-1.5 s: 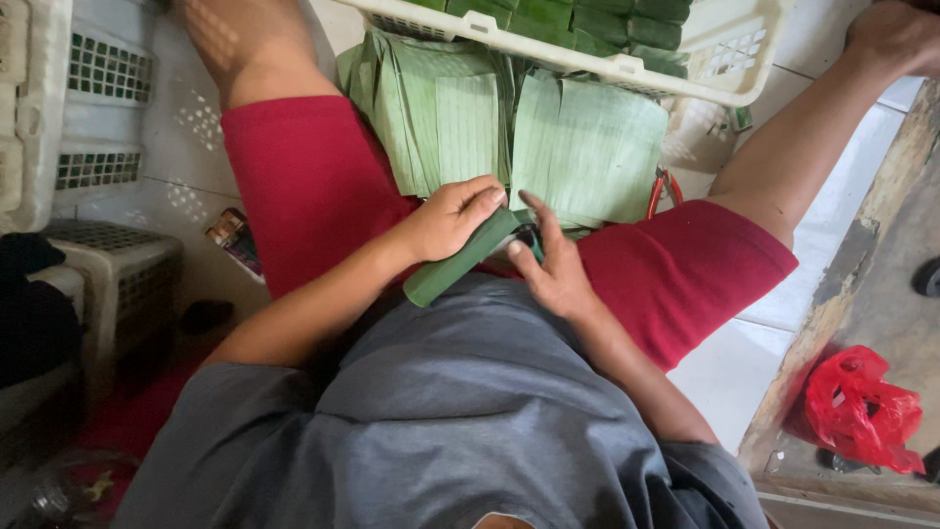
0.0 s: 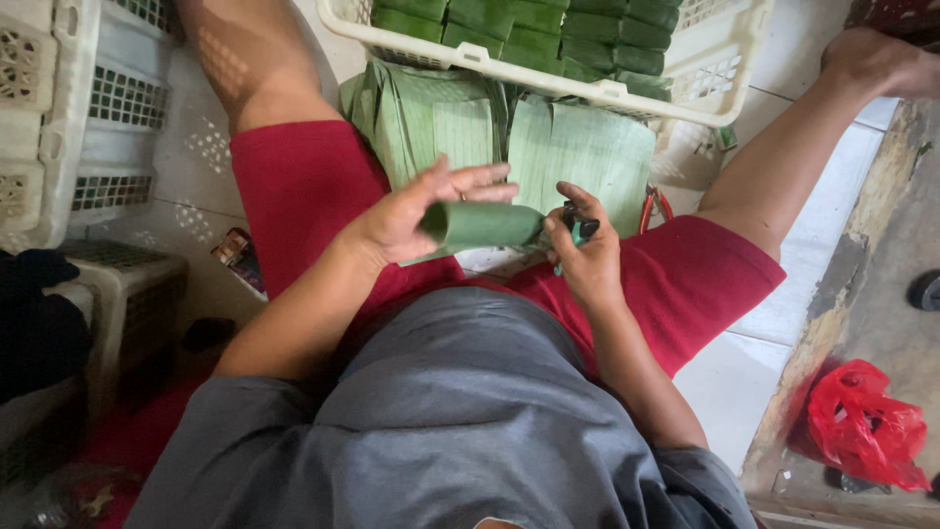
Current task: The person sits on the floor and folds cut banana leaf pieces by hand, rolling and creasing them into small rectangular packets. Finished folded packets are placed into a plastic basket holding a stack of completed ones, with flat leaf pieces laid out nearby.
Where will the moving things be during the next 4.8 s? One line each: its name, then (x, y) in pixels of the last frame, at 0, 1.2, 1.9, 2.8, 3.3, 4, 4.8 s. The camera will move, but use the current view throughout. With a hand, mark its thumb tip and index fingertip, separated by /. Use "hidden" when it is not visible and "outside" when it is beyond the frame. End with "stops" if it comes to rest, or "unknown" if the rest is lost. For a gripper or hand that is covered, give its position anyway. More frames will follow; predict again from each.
rolled banana leaf parcel: (488, 225) (495, 264) (485, 285) (487, 285) (486, 268) (468, 286) (461, 207)
small teal stapler: (570, 232) (555, 258) (532, 264) (537, 261) (545, 271) (515, 272) (589, 215)
left hand: (449, 162)/(500, 175) (500, 221)/(509, 218) (480, 244)/(486, 235) (498, 244)/(491, 239) (495, 214)/(508, 226) (498, 244)/(496, 244) (452, 189)/(466, 172)
right hand: (548, 222)/(560, 187) (526, 228)/(523, 227) (501, 254)/(508, 242) (507, 245)/(509, 239) (536, 239)/(530, 236) (491, 287)/(511, 245) (566, 207)/(566, 193)

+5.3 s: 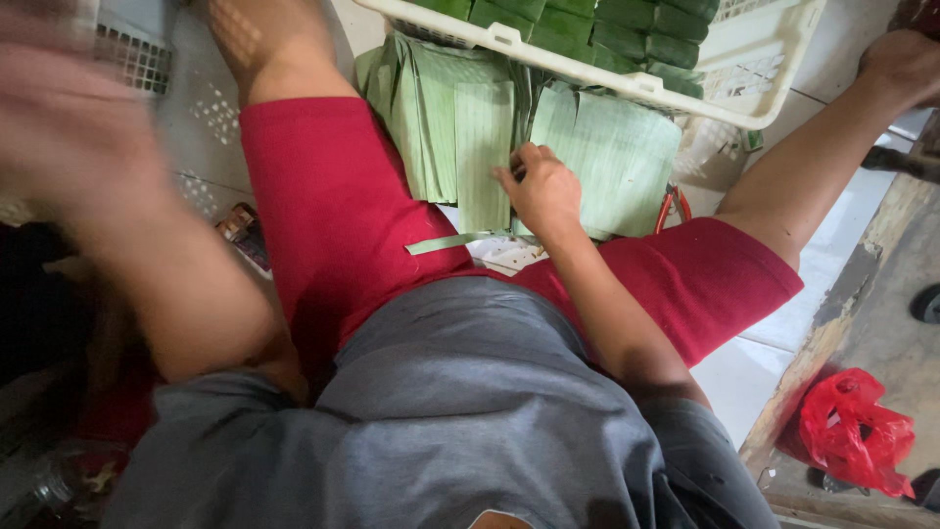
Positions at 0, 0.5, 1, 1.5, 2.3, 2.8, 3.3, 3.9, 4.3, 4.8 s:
small teal stapler: (519, 170) (554, 183) (548, 187) (579, 224) (597, 32) outside outside (552, 224) (562, 227) (575, 231)
narrow banana leaf strip: (483, 154) (501, 157) (520, 143) (542, 163) (501, 171) (498, 174) (494, 168) (511, 203) (512, 205) (530, 196)
narrow banana leaf strip: (436, 125) (445, 117) (469, 152) (508, 158) (501, 183) (498, 201) (494, 189) (508, 209) (510, 206) (525, 196)
small green leaf packet: hidden hidden hidden hidden hidden hidden outside (515, 189) (520, 194) (523, 215)
right hand: (491, 165)/(514, 159) (527, 161)/(530, 160) (523, 171)/(532, 164) (557, 214)/(569, 184) outside unknown

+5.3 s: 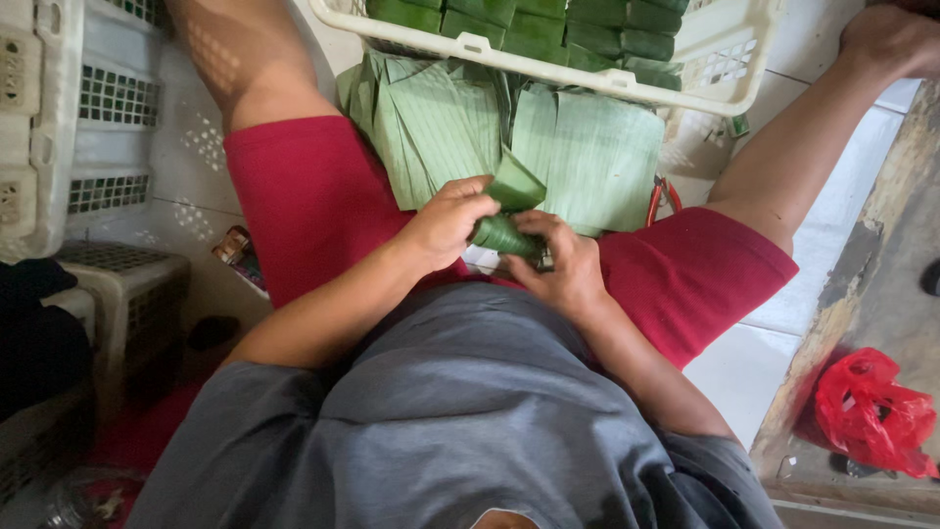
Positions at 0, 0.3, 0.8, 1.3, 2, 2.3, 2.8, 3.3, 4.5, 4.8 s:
small teal stapler: (543, 257) (557, 243) (548, 231) (598, 213) (566, 231) (566, 228) (566, 222) (535, 228) (553, 248) (549, 259)
narrow banana leaf strip: (510, 206) (513, 202) (509, 215) (590, 164) (549, 178) hidden hidden hidden hidden hidden
small green leaf packet: (505, 235) (515, 209) (509, 218) (590, 164) (549, 178) hidden hidden hidden hidden hidden
wide banana leaf wrapper: (587, 159) (587, 159) (587, 159) (587, 159) (534, 175) (536, 200) (504, 202) (513, 186) (509, 242) (507, 257)
left hand: (499, 204)/(518, 194) (510, 221)/(520, 195) (527, 227)/(502, 212) (526, 149)/(508, 143) (505, 166)/(515, 160) (519, 201)/(516, 152) (513, 208)/(513, 188) (524, 220)/(508, 158) (510, 185)/(513, 191) (507, 200)/(516, 193)
right hand: (508, 254)/(527, 224) (530, 222)/(540, 204) (521, 241)/(528, 208) (585, 145)/(590, 140) (559, 182)/(572, 170) (538, 202)/(545, 192) (541, 209)/(538, 194) (508, 228)/(527, 181) (536, 184)/(534, 193) (539, 199)/(538, 196)

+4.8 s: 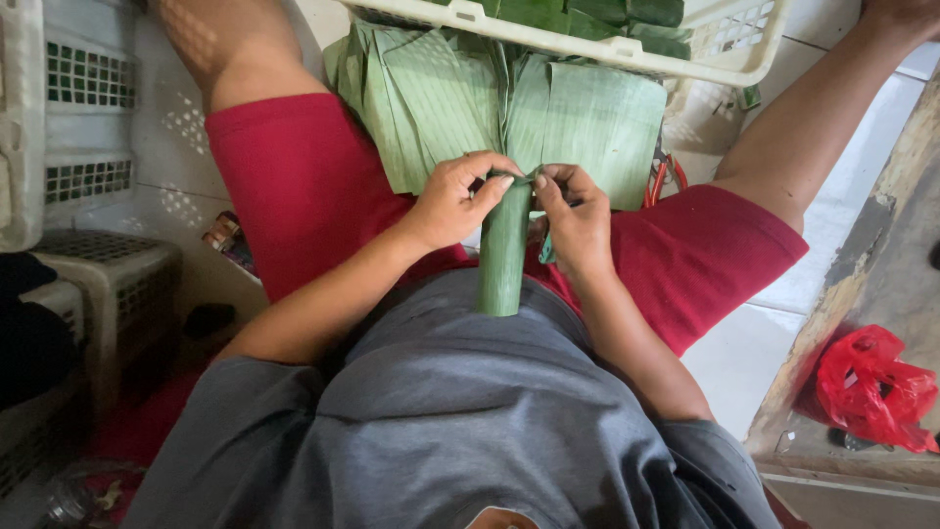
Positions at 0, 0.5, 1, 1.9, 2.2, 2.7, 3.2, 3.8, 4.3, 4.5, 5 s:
small teal stapler: (549, 241) (562, 204) (564, 206) (527, 253) (526, 231) (511, 243) (553, 210) (560, 248) (570, 238) (565, 232) (547, 250)
wide banana leaf wrapper: (505, 242) (506, 241) (508, 245) (471, 251) (455, 261) (450, 273) (466, 247) (509, 190) (510, 243) (506, 244) (498, 267)
left hand: (505, 180)/(514, 173) (508, 171)/(519, 162) (516, 177)/(518, 173) (508, 179)/(507, 194) (508, 200)/(503, 199) (509, 226)/(495, 224) (512, 189)/(516, 197) (512, 209)/(495, 138) (518, 214)/(519, 199) (512, 202)/(508, 200) (505, 223)/(511, 216)
right hand: (539, 179)/(538, 175) (529, 191)/(530, 186) (537, 195)/(537, 189) (531, 217)/(519, 192) (502, 251)/(526, 198) (493, 256)/(515, 232) (527, 204)/(534, 174) (536, 234)/(535, 224) (540, 215)/(549, 199) (539, 205)/(541, 199) (522, 236)/(527, 212)

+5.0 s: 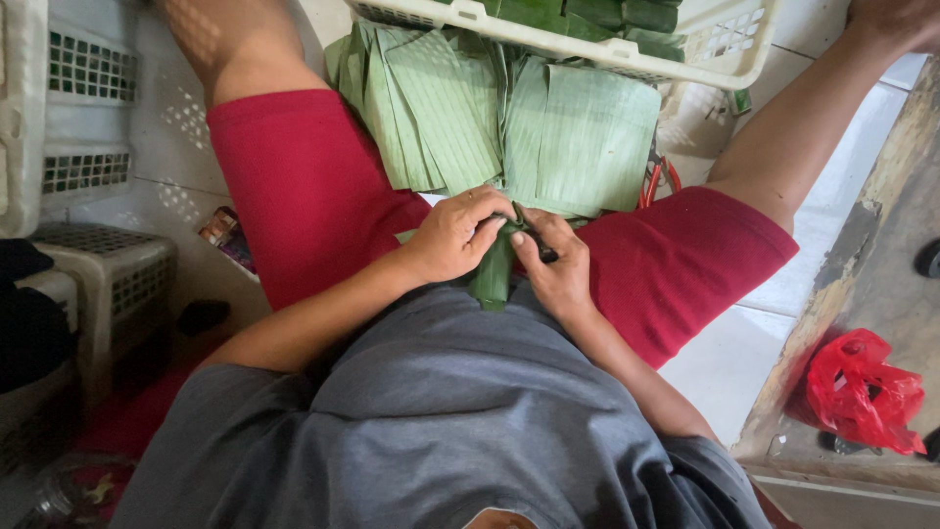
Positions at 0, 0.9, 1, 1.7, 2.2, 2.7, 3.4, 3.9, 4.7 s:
small teal stapler: (543, 250) (554, 240) (553, 238) (528, 259) (511, 247) (501, 243) (493, 177) (487, 124) (564, 179)
wide banana leaf wrapper: (495, 264) (500, 260) (500, 262) (479, 245) (463, 259) (457, 263) (323, 98) hidden hidden
narrow banana leaf strip: hidden hidden hidden hidden (453, 118) (453, 118) (453, 118) (458, 125) (517, 154)
narrow banana leaf strip: hidden hidden hidden hidden hidden hidden hidden (415, 121) (431, 103)
left hand: (502, 222)/(508, 215) (508, 212)/(505, 206) (515, 233)/(497, 215) (494, 189)/(504, 200) (491, 216)/(488, 220) (490, 221)/(489, 220) (265, 3)/(320, 4) outside (406, 72)/(396, 73)
right hand: (519, 236)/(524, 212) (524, 230)/(528, 221) (523, 227)/(527, 219) (521, 224)/(518, 204) (487, 262)/(507, 214) (484, 254)/(506, 219) (550, 185)/(545, 170) (453, 122)/(473, 91) (539, 162)/(546, 154)

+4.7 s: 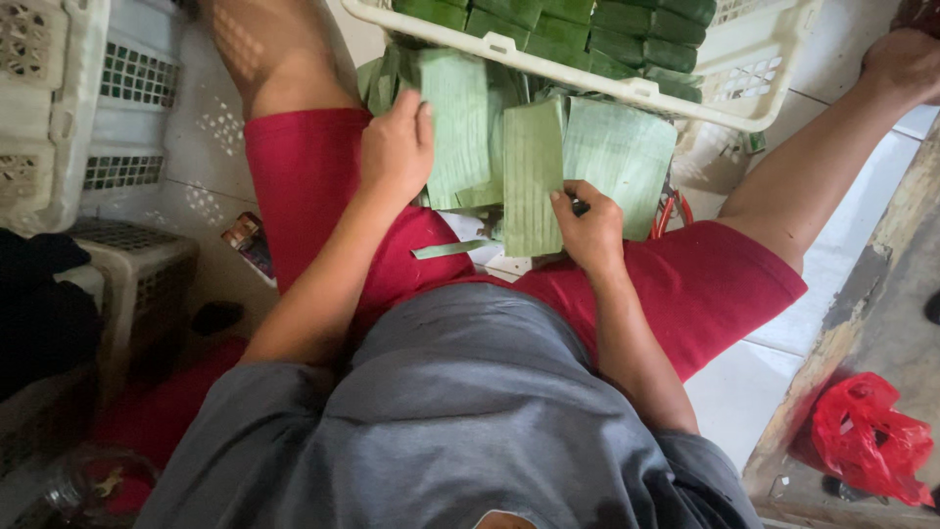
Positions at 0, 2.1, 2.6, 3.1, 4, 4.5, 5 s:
small teal stapler: (577, 204) hidden (556, 214) (554, 223) (551, 237) (598, 218) (611, 222)
narrow banana leaf strip: (533, 178) (500, 217) (503, 192) (525, 180) (511, 213) (569, 188) (594, 181)
narrow banana leaf strip: (454, 125) (499, 212) (503, 189) (525, 180) (512, 214) hidden hidden
small green leaf packet: hidden hidden (507, 179) (525, 204) (512, 214) (569, 189) (595, 182)
left hand: (432, 94)/(422, 94) (508, 186)/(504, 185) (493, 153)/(510, 149) (522, 193)/(531, 172) (520, 218)/(523, 201) (570, 142)/(564, 135) (549, 110)/(544, 96)

